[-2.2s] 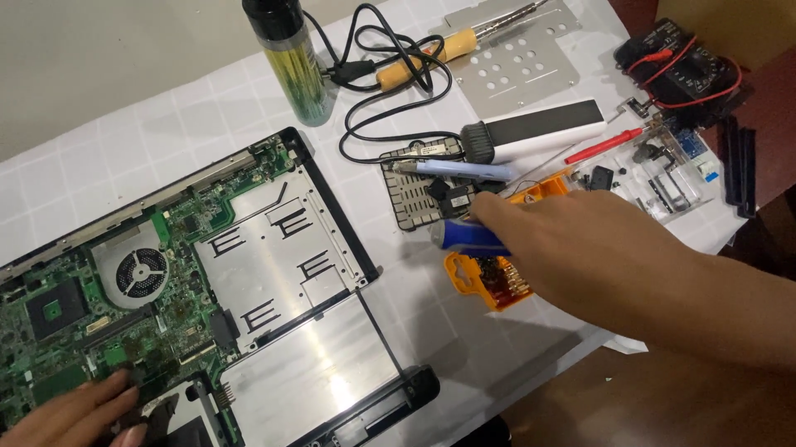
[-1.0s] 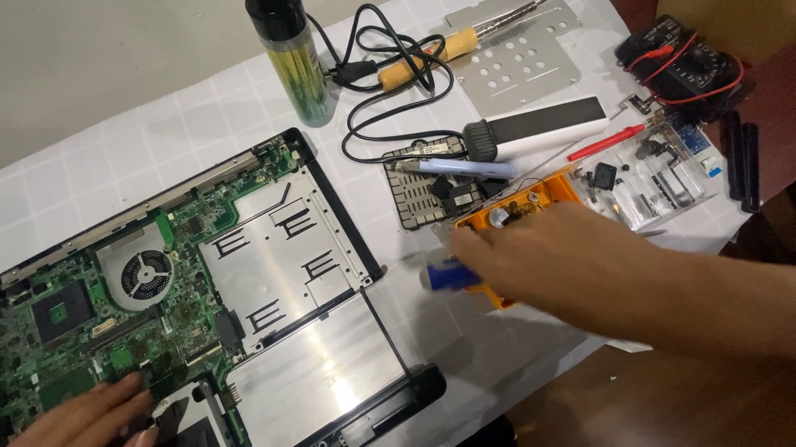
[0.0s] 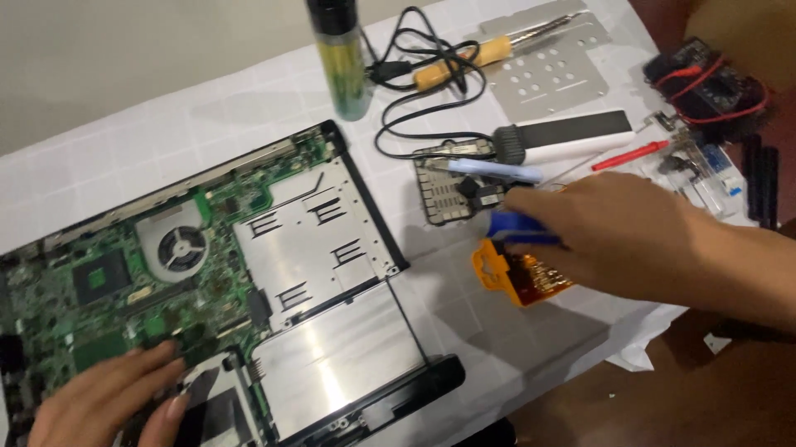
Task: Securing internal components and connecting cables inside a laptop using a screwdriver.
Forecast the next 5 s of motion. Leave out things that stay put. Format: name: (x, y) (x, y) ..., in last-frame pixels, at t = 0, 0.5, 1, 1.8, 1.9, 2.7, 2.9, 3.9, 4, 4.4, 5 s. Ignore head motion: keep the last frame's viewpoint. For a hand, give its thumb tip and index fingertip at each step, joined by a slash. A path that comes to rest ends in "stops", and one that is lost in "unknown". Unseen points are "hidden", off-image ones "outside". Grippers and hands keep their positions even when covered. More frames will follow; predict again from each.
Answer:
blue and grey screwdriver: (522, 230) (296, 286) (126, 327) outside outside outside (30, 291) (61, 257) (48, 275) (39, 335) (19, 364)
tiny screw: hidden hidden hidden (113, 409) (115, 402) (112, 403) (108, 405) (70, 393) (43, 393) (53, 397) hidden
left hand: (186, 396)/(186, 369) outside (46, 436)/(42, 398) (116, 416)/(80, 415) (122, 414)/(76, 417) (119, 415)/(75, 411) (116, 417)/(71, 412) (58, 411)/(65, 390) (32, 414)/(47, 391) (36, 420)/(56, 385) (77, 425)/(79, 397)
right hand: (527, 250)/(519, 219) (244, 345)/(248, 337) (114, 363)/(152, 357) outside outside outside outside/(7, 307) (3, 270)/(52, 253) (0, 297)/(31, 281) (15, 372)/outside outside

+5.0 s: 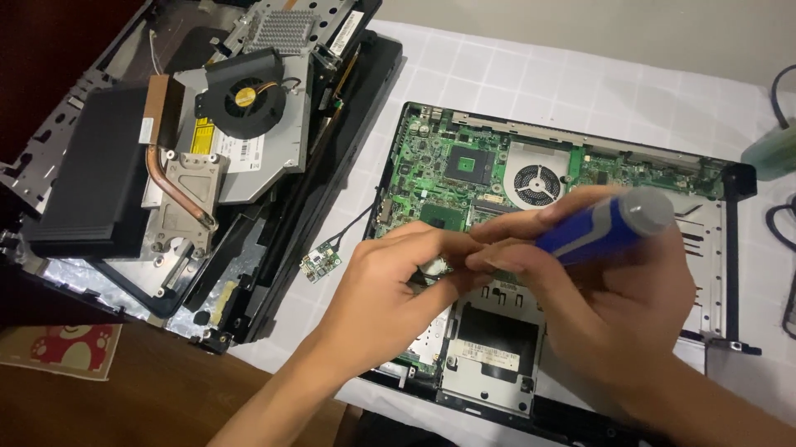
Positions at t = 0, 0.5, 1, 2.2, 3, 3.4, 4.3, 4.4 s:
blue and grey screwdriver: (587, 232) (573, 247) (549, 243) (509, 237) (501, 220) (500, 225) (509, 224) (509, 222)
left hand: (475, 279)/(485, 260) (469, 277)/(481, 249) (445, 285)/(478, 244) (536, 224)/(593, 190) (544, 235)/(594, 200) (558, 258)/(589, 218) (537, 241)/(590, 210) (555, 266)/(598, 217)
right hand: (504, 244)/(544, 223) (488, 262)/(533, 233) (468, 278)/(508, 235) (478, 275)/(469, 242) (473, 262)/(504, 254) (468, 271)/(483, 245) (481, 266)/(489, 258) (477, 269)/(511, 255)

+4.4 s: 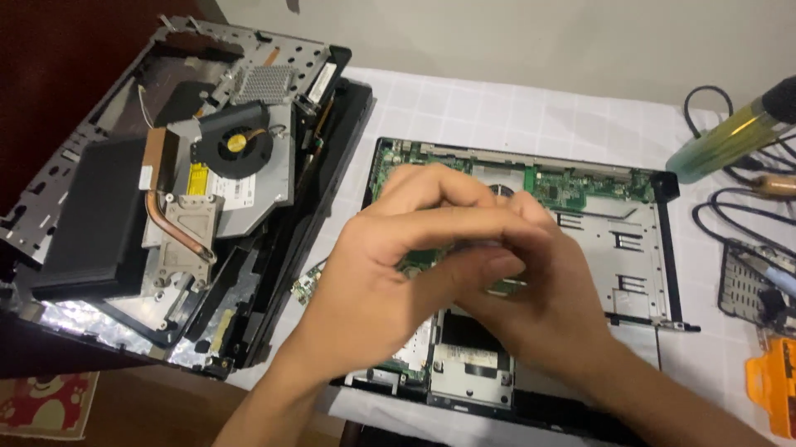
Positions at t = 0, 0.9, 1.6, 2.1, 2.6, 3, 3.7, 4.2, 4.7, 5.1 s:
blue and grey screwdriver: (472, 235) (471, 219) (503, 270) (436, 271) (442, 314) (449, 306) (462, 290) (450, 240) (469, 249) (464, 262)
left hand: (508, 265)/(532, 225) (495, 241)/(519, 214) (527, 295)/(557, 246) (454, 280)/(484, 234) (462, 333)/(484, 291) (459, 363)/(488, 372) (468, 299)/(535, 264) (470, 250)/(510, 205) (481, 258)/(533, 224) (486, 244)/(525, 247)
right hand: (452, 278)/(479, 263) (470, 272)/(473, 259) (473, 288)/(485, 272) (452, 329)/(437, 317) (449, 357)/(438, 344) (474, 364)/(513, 378) (456, 320)/(439, 298) (452, 280)/(438, 265) (457, 277)/(443, 251) (452, 282)/(466, 275)

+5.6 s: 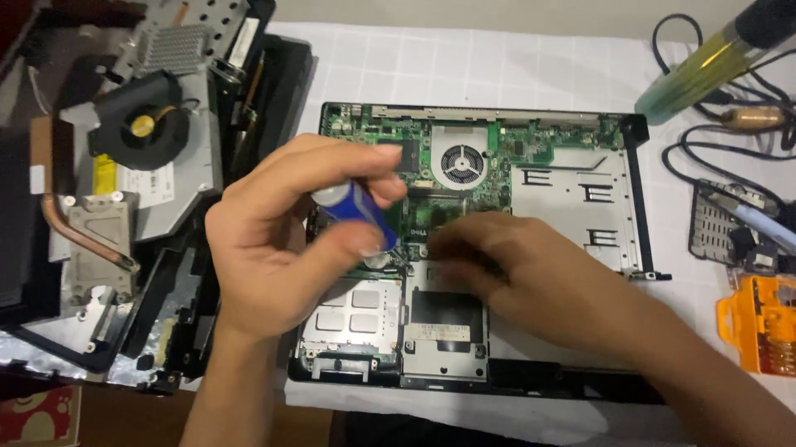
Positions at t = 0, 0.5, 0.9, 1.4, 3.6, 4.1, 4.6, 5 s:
blue and grey screwdriver: (363, 217) (367, 204) (469, 230) (517, 217) (316, 237) (379, 199) (371, 182) (370, 184)
left hand: (382, 217)/(387, 158) (402, 200)/(368, 126) (537, 273)/(528, 192) (574, 257)/(592, 193) (322, 240)/(339, 229) (372, 204)/(294, 119) (373, 180)/(218, 99) (376, 185)/(211, 111)
right hand: (443, 275)/(425, 253) (486, 291)/(445, 260) (508, 282)/(487, 243) (521, 255)/(497, 231) outside/(775, 297) (658, 254)/(633, 262) (569, 233)/(538, 234) (566, 226)/(537, 233)

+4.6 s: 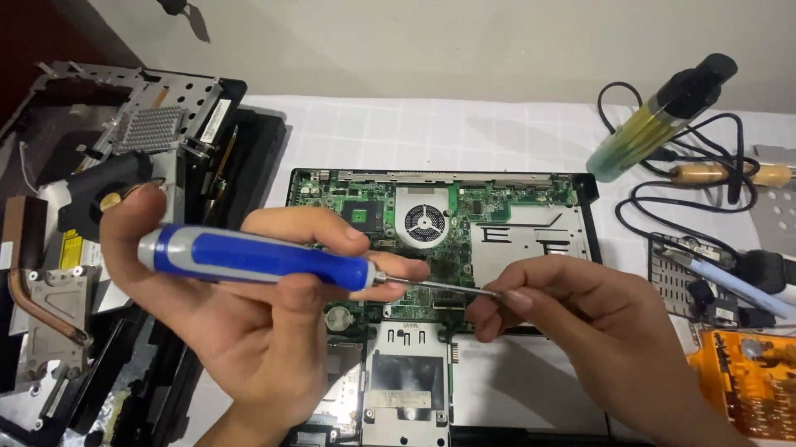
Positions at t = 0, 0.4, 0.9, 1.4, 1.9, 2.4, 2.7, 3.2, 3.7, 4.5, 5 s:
blue and grey screwdriver: (298, 263) (299, 264) (307, 260) (314, 264) (326, 262) (335, 253) (331, 250) (331, 261) (342, 269) (307, 291) (292, 359)
left hand: (298, 263)/(155, 198) (302, 266)/(150, 208) (306, 257)/(177, 212) (311, 258)/(185, 213) (353, 260)/(241, 228) (343, 245)/(250, 211) (334, 239)/(240, 205) (369, 249)/(273, 210) (371, 262)/(288, 218) (333, 279)/(240, 249) (310, 343)/(225, 333)
right hand: (512, 294)/(486, 296) (514, 286)/(488, 293) (514, 288)/(487, 287) (514, 286)/(488, 287) (516, 288)/(491, 286) (524, 297)/(500, 282) (512, 307)/(492, 271) (497, 296)/(465, 274) (471, 332)/(456, 311) (442, 359)/(429, 353) (457, 349)/(431, 333)

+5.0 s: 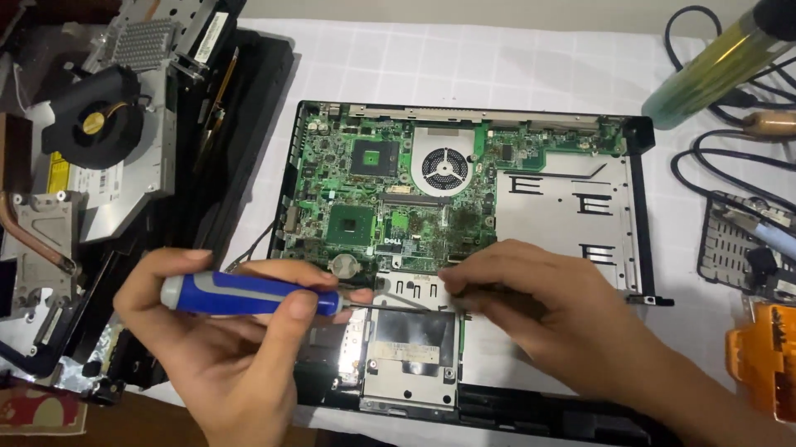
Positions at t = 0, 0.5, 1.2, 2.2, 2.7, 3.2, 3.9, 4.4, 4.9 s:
blue and grey screwdriver: (284, 299) (290, 302) (290, 299) (244, 323) (249, 324) (250, 317) (302, 270) (310, 260) (300, 294)
tiny screw: hidden hidden hidden (460, 312) (470, 309) (473, 306) (490, 276) (500, 262) (495, 272)
left hand: (304, 284)/(206, 265) (316, 291)/(226, 272) (313, 286)/(226, 274) (248, 311)/(140, 302) (253, 310)/(143, 297) (261, 302)/(143, 291) (338, 258)/(207, 241) (338, 244)/(219, 230) (333, 294)/(203, 273)
right hand: (471, 304)/(443, 285) (473, 308)/(445, 290) (463, 318)/(441, 292) (484, 307)/(466, 312) (494, 304)/(475, 310) (496, 306)/(477, 308) (513, 276)/(494, 287) (520, 258)/(494, 273) (513, 268)/(480, 278)

